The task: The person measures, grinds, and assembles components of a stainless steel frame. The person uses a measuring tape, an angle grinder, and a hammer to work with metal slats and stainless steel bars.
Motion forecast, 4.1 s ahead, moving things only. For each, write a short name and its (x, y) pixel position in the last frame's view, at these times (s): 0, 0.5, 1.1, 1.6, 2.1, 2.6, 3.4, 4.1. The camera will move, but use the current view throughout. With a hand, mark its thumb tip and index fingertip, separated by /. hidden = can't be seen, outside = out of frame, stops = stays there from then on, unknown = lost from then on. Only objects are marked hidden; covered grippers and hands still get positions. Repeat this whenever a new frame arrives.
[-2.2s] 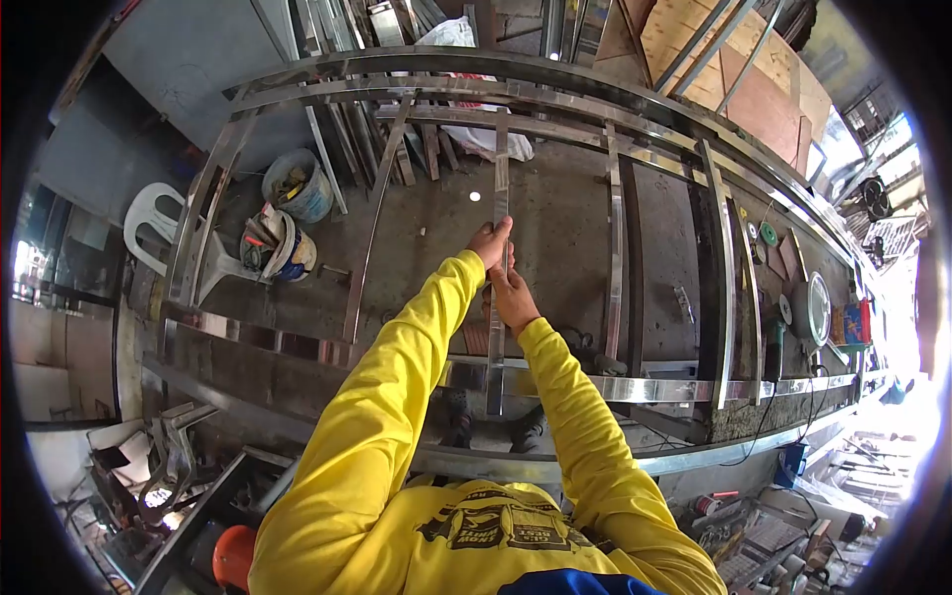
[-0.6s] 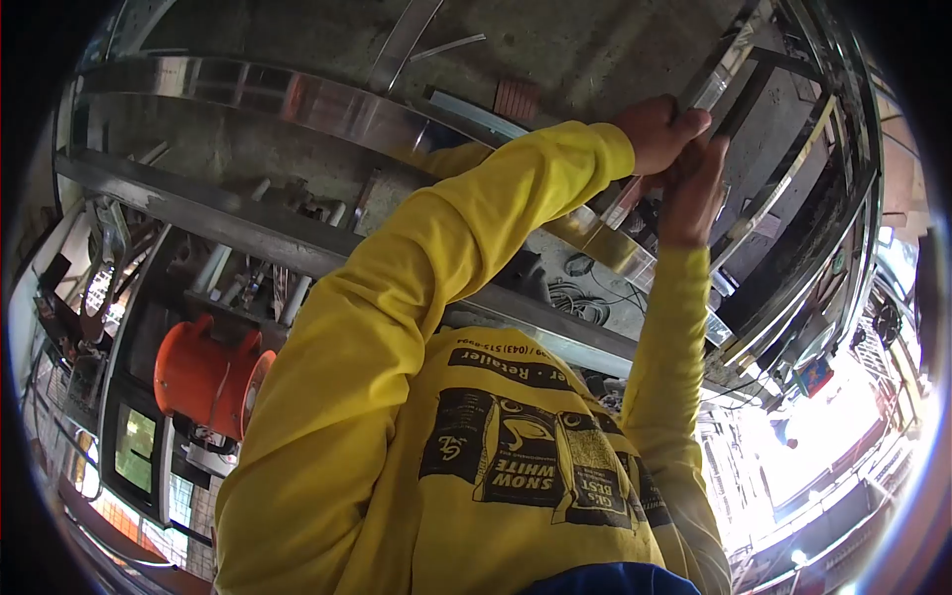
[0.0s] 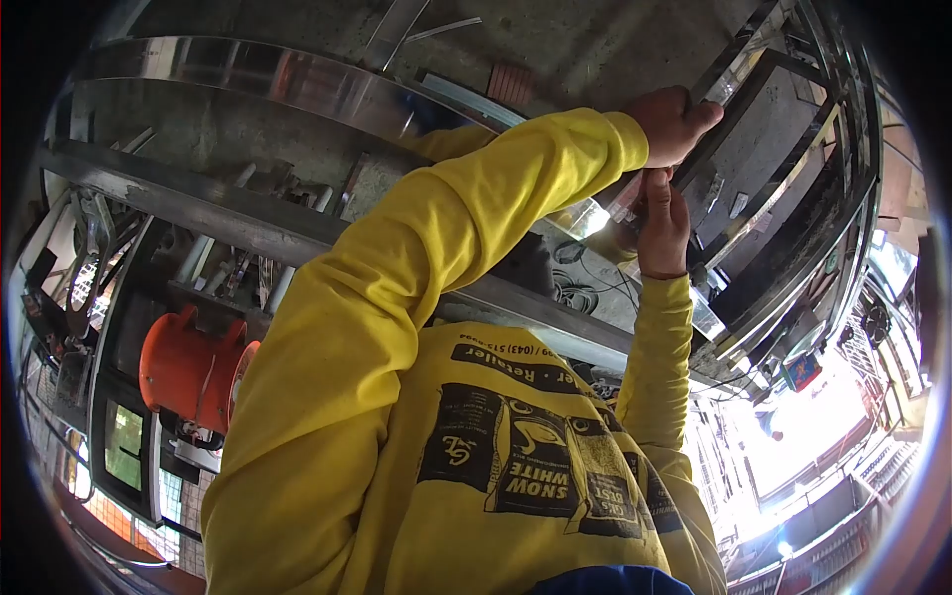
stainless steel square bar: (726, 74) (734, 80) (740, 67) (737, 75) (761, 76) (742, 65) (729, 63) (720, 74)
left hand: (722, 111)/(686, 134) (724, 114)/(684, 141) (721, 110)/(696, 132) (722, 108)/(696, 130) (740, 120)/(710, 137) (715, 105)/(690, 126) (700, 105)/(676, 123) (704, 108)/(679, 126)
right hand: (657, 174)/(633, 187) (655, 177)/(637, 188) (654, 175)/(629, 184) (658, 172)/(630, 180) (656, 172)/(633, 174) (644, 161)/(624, 162) (639, 157)/(621, 155) (641, 154)/(616, 155)

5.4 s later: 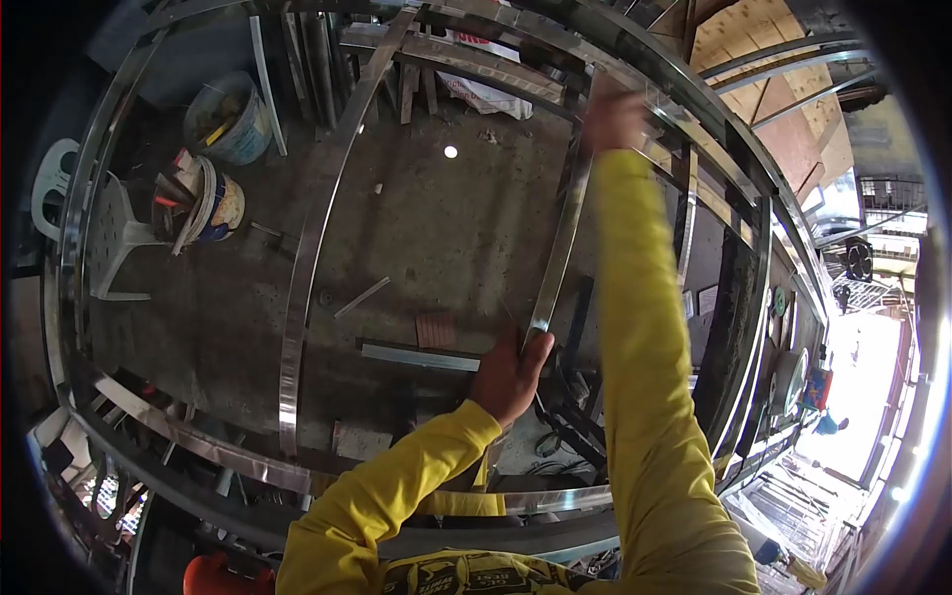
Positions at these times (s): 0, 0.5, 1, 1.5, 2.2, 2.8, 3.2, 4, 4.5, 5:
stainless steel square bar: (556, 268) (541, 264) (538, 267) (542, 274) (507, 374) (497, 407) stops
left hand: (546, 337)/(531, 334) (543, 339)/(529, 347) (539, 338)/(525, 344) (545, 338)/(529, 341) (539, 329)/(528, 339) (541, 330)/(527, 356) stops
right hand: (605, 79)/(643, 88) (557, 93)/(603, 97) (542, 138)/(571, 123) (547, 145)/(564, 119) (463, 447)/(457, 448) (456, 437)/(455, 443) (521, 455)/(529, 446) (562, 474)/(554, 477) (564, 476)/(555, 481) (570, 480)/(561, 479)

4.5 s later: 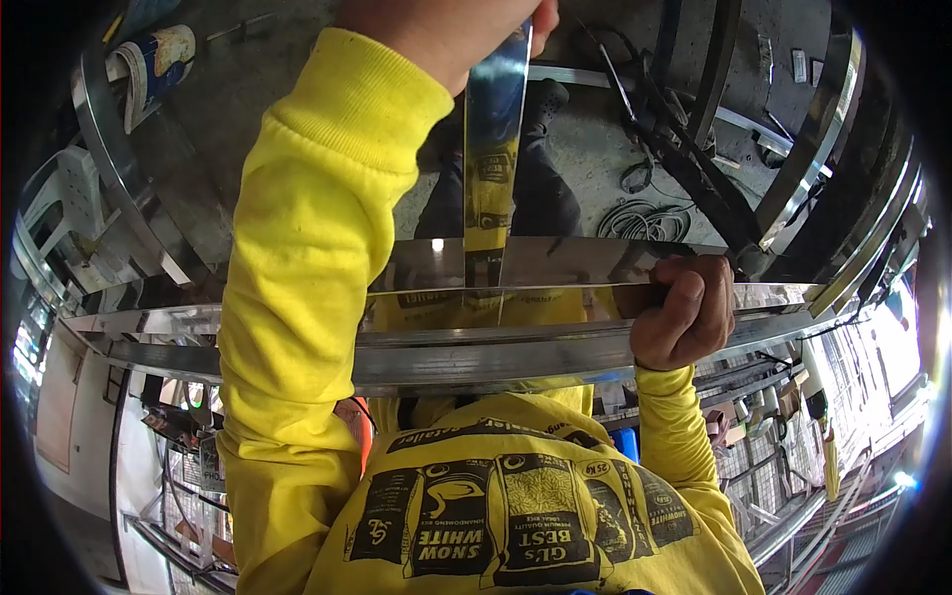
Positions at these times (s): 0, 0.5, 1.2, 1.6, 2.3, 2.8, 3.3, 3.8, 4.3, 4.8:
stainless steel square bar: (498, 74) (505, 71) hidden hidden outside outside hidden hidden hidden hidden
right hand: (690, 273)/(667, 275) (703, 289)/(678, 272) (706, 331)/(704, 341) (710, 384)/(714, 387) (809, 258)/(796, 264) (805, 257)/(789, 263) (809, 271)/(803, 280) (511, 199)/(503, 192) (565, 349)/(532, 338) (720, 291)/(679, 279)

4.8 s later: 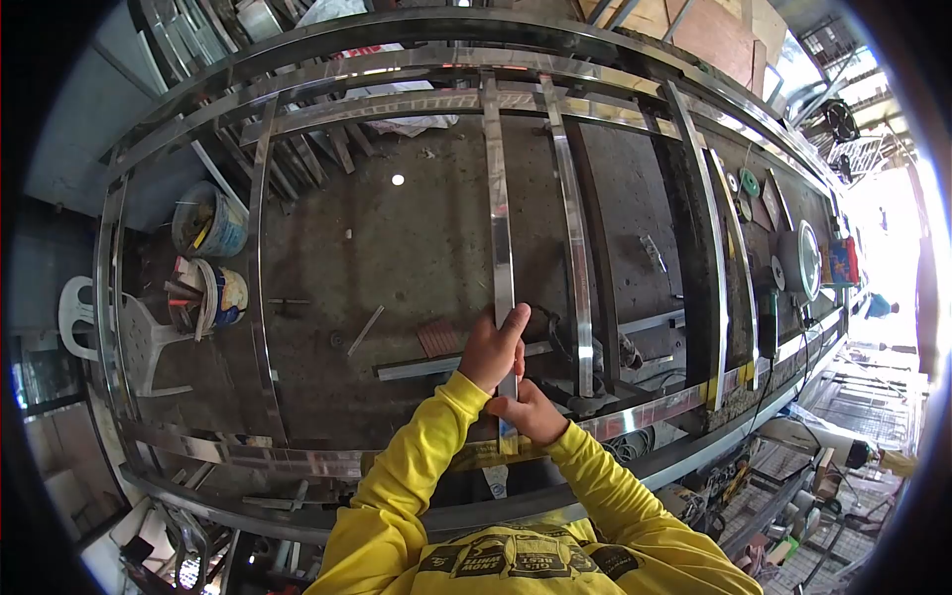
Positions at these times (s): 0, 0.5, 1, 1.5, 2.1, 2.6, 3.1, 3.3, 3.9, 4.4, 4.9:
stainless steel square bar: (501, 245) (495, 273) (484, 241) (492, 236) (508, 242) (496, 235) (499, 267) (497, 280) (494, 295) (486, 308) (491, 366)
left hand: (526, 304)/(523, 318) (513, 309)/(509, 331) (508, 304)/(504, 322) (512, 304)/(511, 321) (518, 305)/(519, 321) (509, 300)/(510, 325) (511, 297)/(514, 323) (511, 295)/(512, 322) (505, 294)/(510, 326) (503, 286)/(507, 324) (500, 287)/(506, 325)
right hand: (492, 404)/(487, 411) (487, 403)/(491, 409) (485, 403)/(490, 400) (487, 396)/(488, 397) (490, 389)/(491, 388) (489, 392)/(490, 393) (489, 401)/(490, 402) (489, 393)/(495, 400) (486, 390)/(490, 386) stops

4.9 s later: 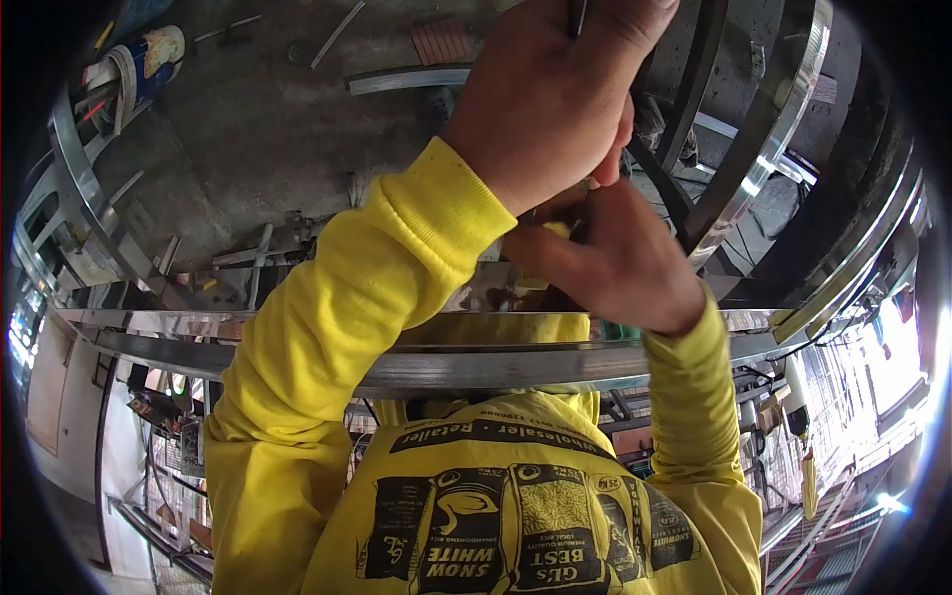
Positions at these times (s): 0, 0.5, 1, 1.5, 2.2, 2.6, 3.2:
stainless steel square bar: (562, 208) (566, 210) (579, 193) outside hidden outside (562, 218)
black TIG welding torch: (662, 181) (656, 174) (740, 233) (799, 331) (832, 283) (867, 370) (722, 312)
left hand: outside/(646, 77) outside/(642, 74) outside/(646, 66) (675, 12)/(646, 49) (688, 17)/(656, 98) (682, 50)/(639, 131) outside/(639, 91)
right hand: (546, 238)/(535, 208) (598, 212)/(601, 157) (744, 303)/(809, 225) (824, 342)/(848, 309) (805, 311)/(842, 300) (878, 395)/(899, 377) (720, 410)/(758, 315)

